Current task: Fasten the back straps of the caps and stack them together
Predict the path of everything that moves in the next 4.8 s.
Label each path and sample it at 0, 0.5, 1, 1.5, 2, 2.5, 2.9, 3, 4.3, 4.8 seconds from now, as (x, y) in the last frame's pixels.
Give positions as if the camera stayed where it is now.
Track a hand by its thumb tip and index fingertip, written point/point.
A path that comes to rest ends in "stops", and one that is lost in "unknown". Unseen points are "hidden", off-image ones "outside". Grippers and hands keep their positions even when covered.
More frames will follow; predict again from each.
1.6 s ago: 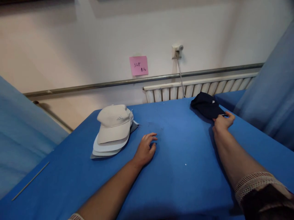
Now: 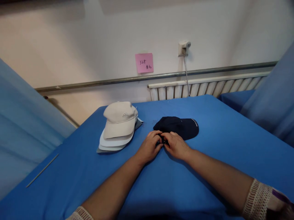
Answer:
navy baseball cap: (175, 126) (177, 127) (176, 127) (177, 127) (177, 128) (171, 134) (170, 123) (173, 119) (118, 112) (118, 112)
left hand: (162, 145)/(164, 144) (162, 145)/(162, 137) (159, 139)/(157, 136) (161, 142)/(160, 139) (157, 141)/(159, 141) (154, 142)/(156, 136) (144, 130)/(145, 126) (143, 130)/(144, 126) (95, 130)/(96, 131) (173, 143)/(174, 144)
right hand: (166, 144)/(160, 137) (166, 142)/(162, 135) (164, 141)/(161, 134) (164, 143)/(159, 137) (164, 147)/(160, 146) (186, 119)/(188, 116) (191, 119)/(189, 122) (194, 117)/(191, 119) (171, 136)/(170, 136) (171, 137)/(171, 137)

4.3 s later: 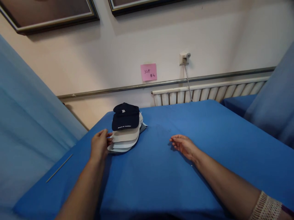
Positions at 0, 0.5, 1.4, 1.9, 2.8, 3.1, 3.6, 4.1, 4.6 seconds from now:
navy baseball cap: (126, 117) (126, 117) (126, 117) (126, 117) (126, 117) (126, 117) (126, 116) (172, 127) (177, 137)
left hand: (106, 132)/(106, 133) (175, 145)/(177, 147) (146, 101)/(150, 116) (149, 105)/(152, 118) (158, 128)/(156, 128) (141, 128)/(139, 129) (132, 125)/(133, 130) (150, 128)/(151, 132) (159, 131)/(160, 130)
right hand: (173, 139)/(173, 138) (174, 140)/(174, 140) (205, 92)/(195, 108) (199, 98)/(192, 110) (174, 131)/(171, 132) (173, 146)/(169, 147) (173, 146)/(170, 146) unknown

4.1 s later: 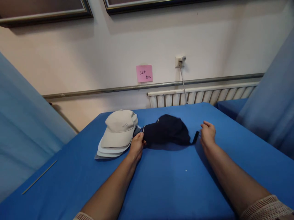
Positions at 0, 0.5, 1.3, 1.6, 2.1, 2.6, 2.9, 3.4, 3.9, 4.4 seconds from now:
navy baseball cap: (168, 130) (172, 140) (172, 127) (172, 128) (171, 127) (171, 127) (171, 127) stops
left hand: (145, 132)/(146, 136) (154, 134)/(155, 133) (158, 134)/(156, 130) (165, 144)/(169, 141) (166, 144)/(170, 143) (165, 142)/(168, 141) (164, 143)/(168, 141) (169, 151)/(175, 145) (169, 149)/(171, 149) (167, 142)/(167, 135)

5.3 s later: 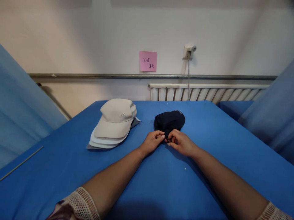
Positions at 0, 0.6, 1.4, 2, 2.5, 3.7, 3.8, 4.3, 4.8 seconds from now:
left hand: (167, 136)/(167, 137) (167, 136)/(165, 139) (168, 140)/(166, 142) (168, 142)/(166, 144) (169, 141)/(167, 143) (168, 141)/(169, 144) (166, 140)/(169, 141) (167, 141)/(168, 139) (164, 141)/(166, 138)
right hand: (170, 144)/(169, 141) (173, 139)/(176, 134) (172, 143)/(172, 140) stops

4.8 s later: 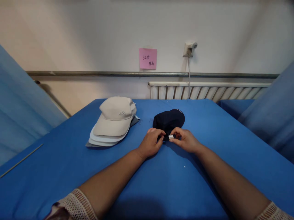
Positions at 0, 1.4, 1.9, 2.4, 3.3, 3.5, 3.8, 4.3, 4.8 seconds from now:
right hand: (171, 140)/(171, 137) (170, 140)/(169, 135) (176, 126)/(176, 128) (170, 133)/(170, 133) (170, 130)/(172, 132) (171, 130)/(173, 133) (170, 130)/(173, 133) (171, 130)/(173, 132) (169, 134)/(171, 135)

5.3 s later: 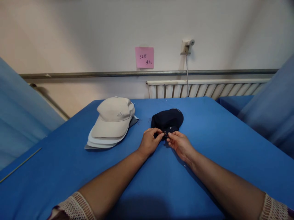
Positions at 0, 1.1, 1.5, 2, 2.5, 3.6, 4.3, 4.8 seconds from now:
right hand: (167, 133)/(170, 135) (168, 132)/(171, 135) (168, 133)/(169, 136) (167, 134)/(169, 137) (168, 133)/(169, 137) (166, 133)/(169, 137) (165, 134)/(167, 138) (173, 129)/(175, 130)

